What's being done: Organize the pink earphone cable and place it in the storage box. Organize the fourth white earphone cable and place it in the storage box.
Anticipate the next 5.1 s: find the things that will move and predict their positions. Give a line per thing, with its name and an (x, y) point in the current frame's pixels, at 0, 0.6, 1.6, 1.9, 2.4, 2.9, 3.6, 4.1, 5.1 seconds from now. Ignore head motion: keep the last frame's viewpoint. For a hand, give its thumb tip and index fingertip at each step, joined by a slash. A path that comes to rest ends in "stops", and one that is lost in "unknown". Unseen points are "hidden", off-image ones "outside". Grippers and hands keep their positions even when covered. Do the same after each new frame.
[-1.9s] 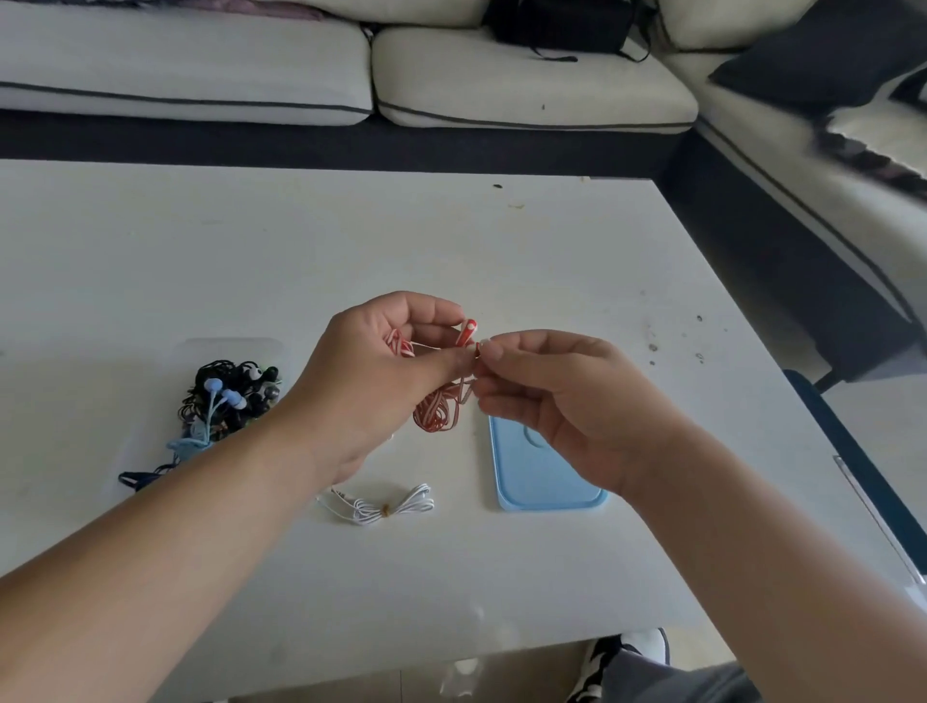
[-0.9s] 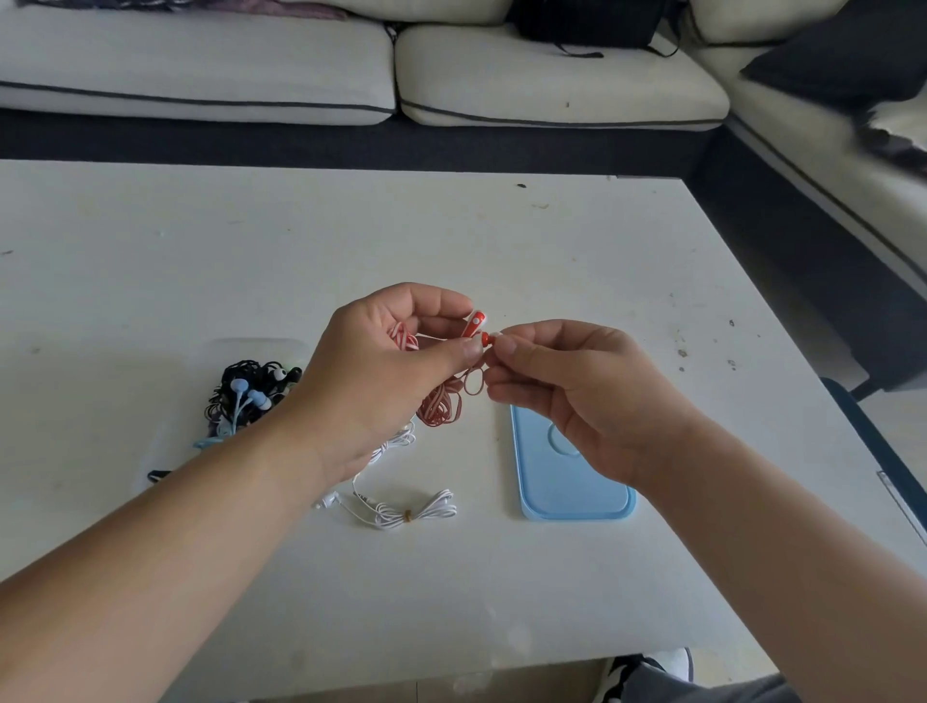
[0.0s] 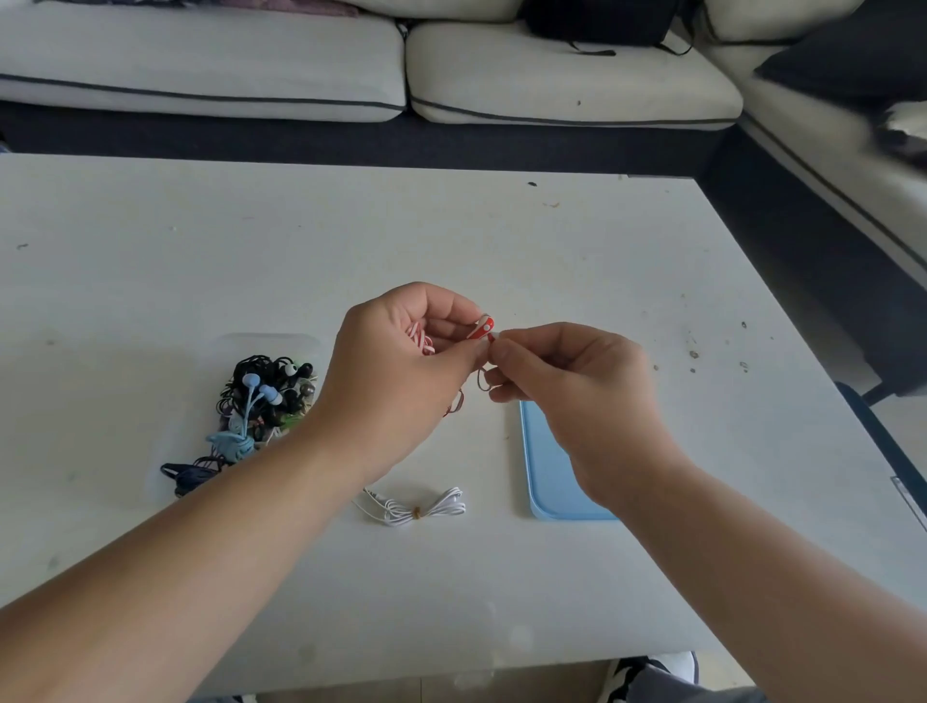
pink-red earphones: (432, 345) (442, 380) (438, 416) (435, 431) (446, 452) (455, 433) (450, 439) stops
white earphones with yellow tie: (416, 510) (416, 510) (416, 510) (416, 510) (416, 510) (416, 510) (448, 452) (438, 332) (454, 409)
left hand: (490, 340)/(482, 324) (496, 349)/(485, 324) (484, 379)/(467, 352) (480, 391)/(460, 365) (480, 414)/(465, 397) (469, 401)/(465, 368) (455, 449)/(421, 464) (439, 321)/(448, 307) (466, 349)/(470, 357)
right hand: (507, 350)/(499, 349) (513, 356)/(498, 359) (503, 376)/(491, 375) (501, 385)/(492, 387) (517, 412)/(486, 416) (521, 404)/(489, 403) (481, 419)/(455, 431) (480, 370)/(446, 404) (485, 377)/(487, 393)

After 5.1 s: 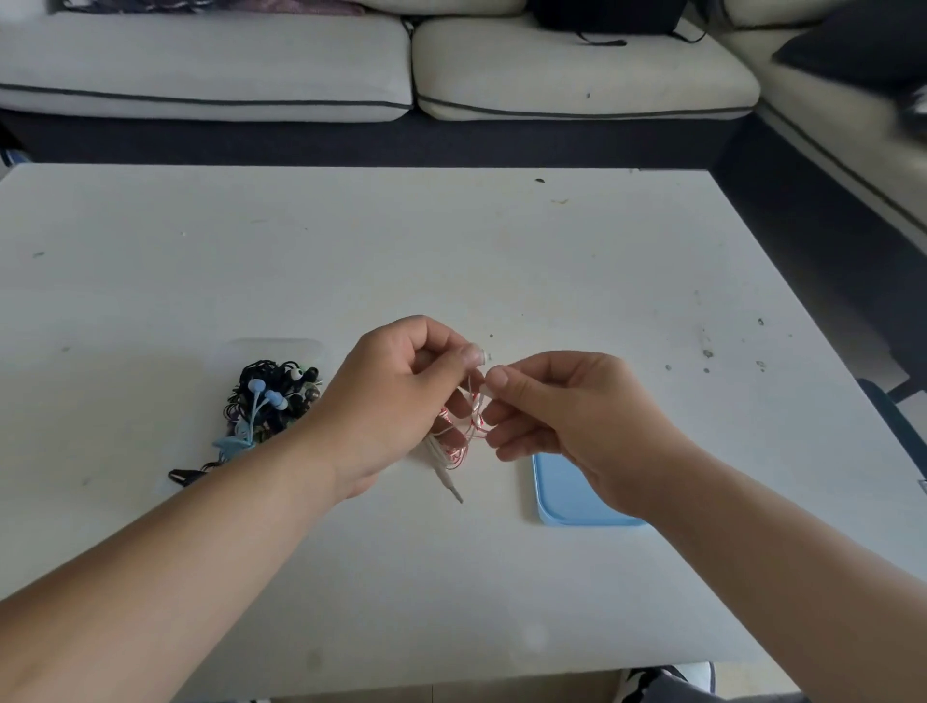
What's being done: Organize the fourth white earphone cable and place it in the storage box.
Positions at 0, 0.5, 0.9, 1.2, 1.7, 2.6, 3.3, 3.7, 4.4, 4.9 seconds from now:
white earphones with yellow tie: (456, 416) (483, 415) (526, 433) (540, 452) (528, 455) (491, 386) (489, 367) (488, 367) (494, 372) (489, 379)
white silicone ear tip: hidden hidden hidden (630, 401) (619, 393) (527, 339) (509, 331) (506, 331) (513, 333) (519, 339)
left hand: (469, 354)/(473, 362) (502, 360)/(500, 356) (540, 354)/(547, 351) (567, 366)/(570, 361) (571, 385)/(574, 380) (497, 348)/(504, 342) (488, 336)/(495, 329) (487, 337)/(493, 330) (498, 338)/(504, 334) (493, 343)/(509, 333)
right hand: (488, 382)/(491, 399) (515, 385)/(515, 395) (547, 383)/(553, 405) (660, 365)/(651, 372) (625, 392)/(611, 390) (532, 355)/(526, 348) (519, 350)/(513, 346) (512, 355)/(507, 347) (519, 344)/(517, 351) (542, 353)/(513, 359)

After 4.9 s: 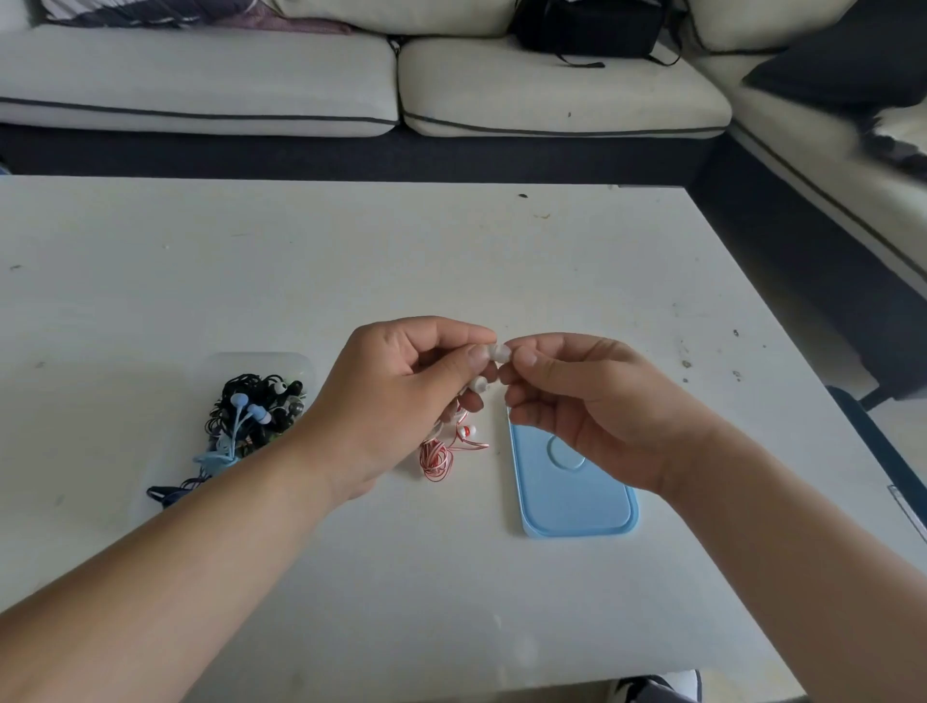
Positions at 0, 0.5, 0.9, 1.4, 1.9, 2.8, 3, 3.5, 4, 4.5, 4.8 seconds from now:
white earphones with yellow tie: (472, 391) (468, 395) (472, 387) (451, 415) (463, 435) (457, 444) (456, 437) (473, 434) stops
white silicone ear tip: hidden hidden hidden hidden hidden (578, 403) (566, 395) (518, 362) (518, 365) (517, 377) (513, 380)
left hand: (476, 356)/(491, 347) (474, 352)/(486, 345) (470, 352)/(479, 344) (453, 363)/(480, 350) (493, 379)/(493, 378) (484, 390)/(478, 390) (484, 373)/(487, 381) (487, 365)/(501, 373) (490, 365)/(506, 370) (494, 378)/(508, 387) (498, 381)/(506, 381)
right hand: (523, 366)/(496, 371) (513, 359)/(497, 361) (511, 357)/(505, 369) (497, 380)/(494, 387) (576, 355)/(571, 361) (602, 413)/(602, 428) (559, 390)/(557, 393) (530, 373)/(508, 371) (532, 376)/(507, 374) (531, 387)/(510, 386) (529, 388)/(516, 388)

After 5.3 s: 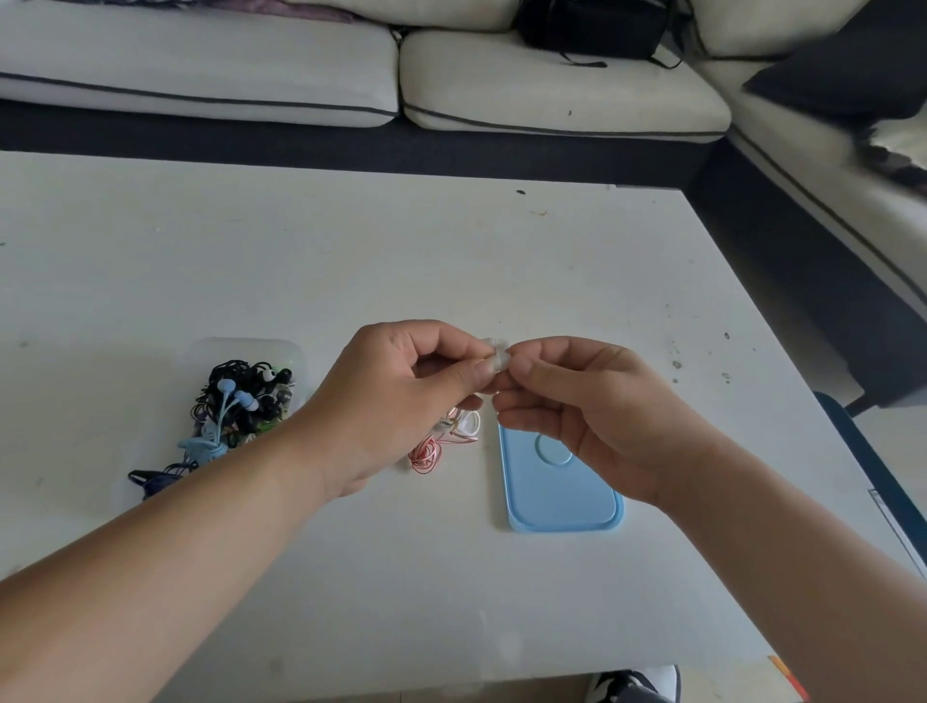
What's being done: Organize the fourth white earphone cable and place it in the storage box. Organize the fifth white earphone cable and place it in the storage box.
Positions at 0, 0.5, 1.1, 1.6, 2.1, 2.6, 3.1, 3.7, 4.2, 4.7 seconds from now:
white earphones with yellow tie: (458, 422) (432, 447) (435, 459) (450, 461) (407, 495) stops
light blue earphones: hidden hidden (332, 407) (332, 407) (332, 407) (364, 404) (311, 317) (393, 386) (455, 376) (530, 374)
white silicone ear tip: (503, 359) (478, 389) (472, 403) hidden hidden hidden hidden hidden hidden hidden
left hand: (489, 370)/(491, 363) (471, 398)/(467, 402) (465, 412)/(459, 418) (435, 466)/(464, 456) (342, 407)/(364, 397) (350, 402)/(356, 404) (355, 316)/(350, 333) (411, 399)/(442, 391) (487, 369)/(498, 345) (528, 366)/(536, 368)
right hand: (519, 371)/(505, 373) (502, 392)/(495, 391) (518, 408)/(489, 401) (492, 393)/(463, 391) (436, 377)/(409, 361) (408, 409)/(413, 390) (426, 406)/(414, 368) (461, 380)/(446, 357) (507, 363)/(486, 360) (599, 350)/(595, 360)

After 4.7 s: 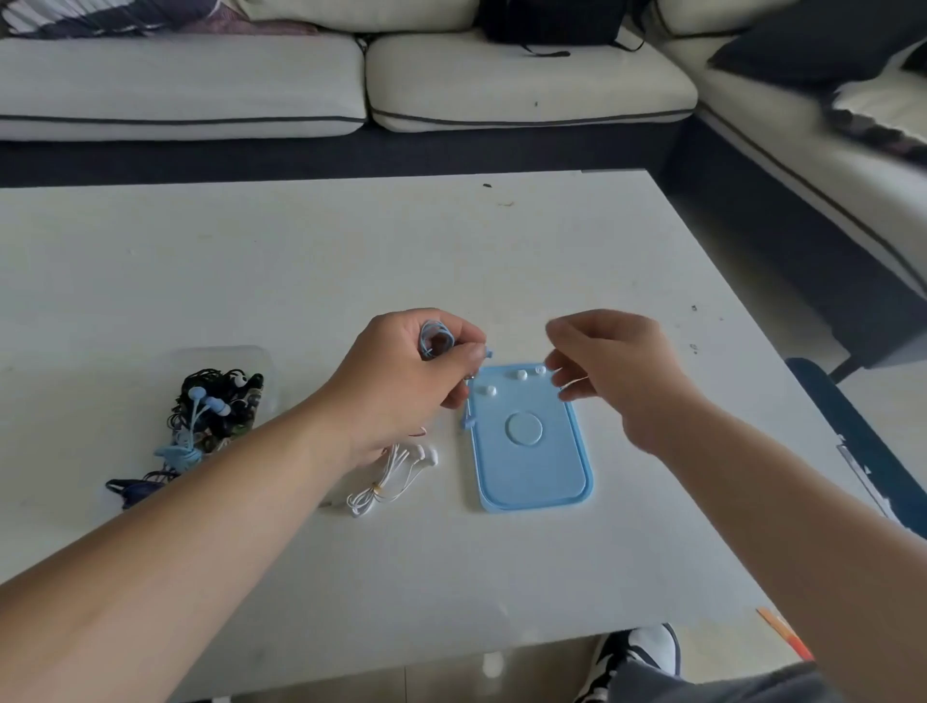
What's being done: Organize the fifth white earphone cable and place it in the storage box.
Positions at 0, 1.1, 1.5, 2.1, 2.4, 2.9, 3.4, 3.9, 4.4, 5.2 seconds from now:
light blue earphones: (439, 348) (411, 360) (374, 353) (283, 331) (286, 319) (298, 315) stops
blue plastic lid: (527, 435) (517, 436) (491, 436) stops
white silicone ear tip: (540, 368) (540, 371) (526, 371) (431, 327) (424, 317) (426, 317) (413, 317) (422, 319) (428, 326) (431, 328)
left hand: (478, 349)/(485, 350) (459, 374)/(464, 370) (438, 365)/(446, 359) (407, 332)/(412, 327) (402, 326)/(405, 323) (406, 325)/(409, 322) (397, 325)/(402, 325) (406, 329)/(413, 326) (409, 331)/(415, 331) (410, 334)/(421, 329)
right hand: (552, 329)/(551, 340) (539, 374)/(526, 379) (542, 371)/(530, 379) (435, 340)/(437, 339) (429, 333)/(426, 330) (432, 334)/(429, 330) (422, 340)/(410, 336) (435, 328)/(425, 332) (444, 329)/(430, 329) (441, 334)/(419, 334)

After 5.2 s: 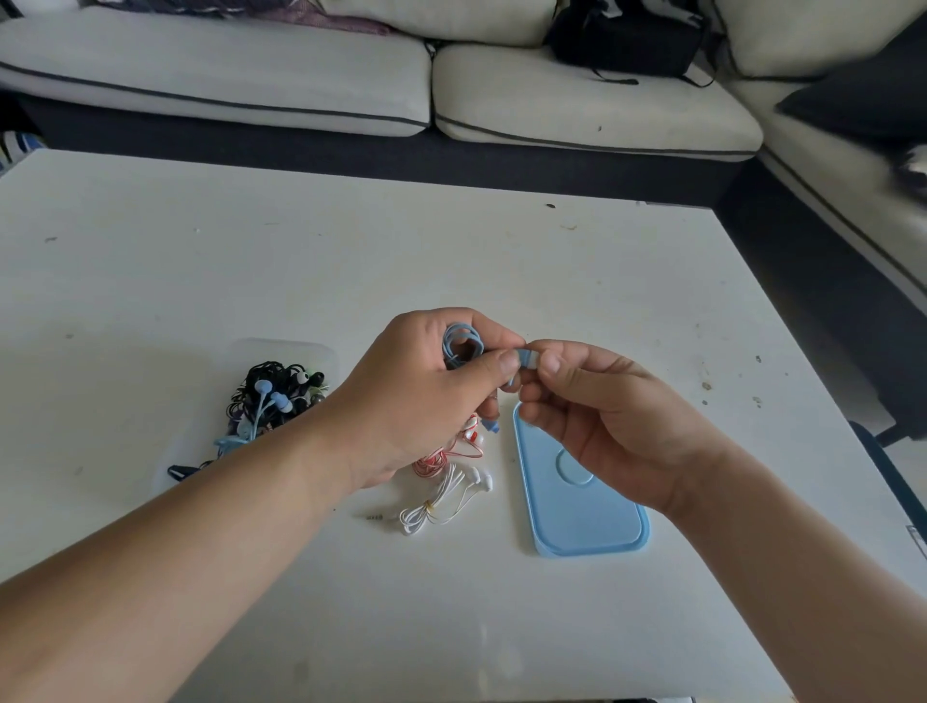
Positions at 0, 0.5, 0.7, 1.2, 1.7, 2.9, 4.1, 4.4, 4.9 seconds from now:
light blue earphones: (463, 348) (464, 346) (462, 346) (463, 349) (457, 349) (457, 350) (453, 381) (459, 395) (448, 372)
white silicone ear tip: (533, 358) (527, 345) (525, 345) (520, 349) (515, 345) (521, 352) hidden hidden hidden
left hand: (503, 359)/(515, 356) (503, 350)/(506, 351) (499, 350)/(506, 350) (499, 353)/(502, 353) (498, 347)/(498, 349) (509, 355)/(510, 359) (512, 404)/(511, 382) (499, 379)/(512, 364) (493, 349)/(492, 309)
right hand: (542, 365)/(518, 362) (540, 359)/(530, 358) (540, 354)/(526, 359) (531, 363)/(520, 366) (526, 358)/(521, 356) (524, 370)/(525, 341) (586, 401)/(576, 387) (583, 410)/(575, 421) (492, 394)/(479, 393)

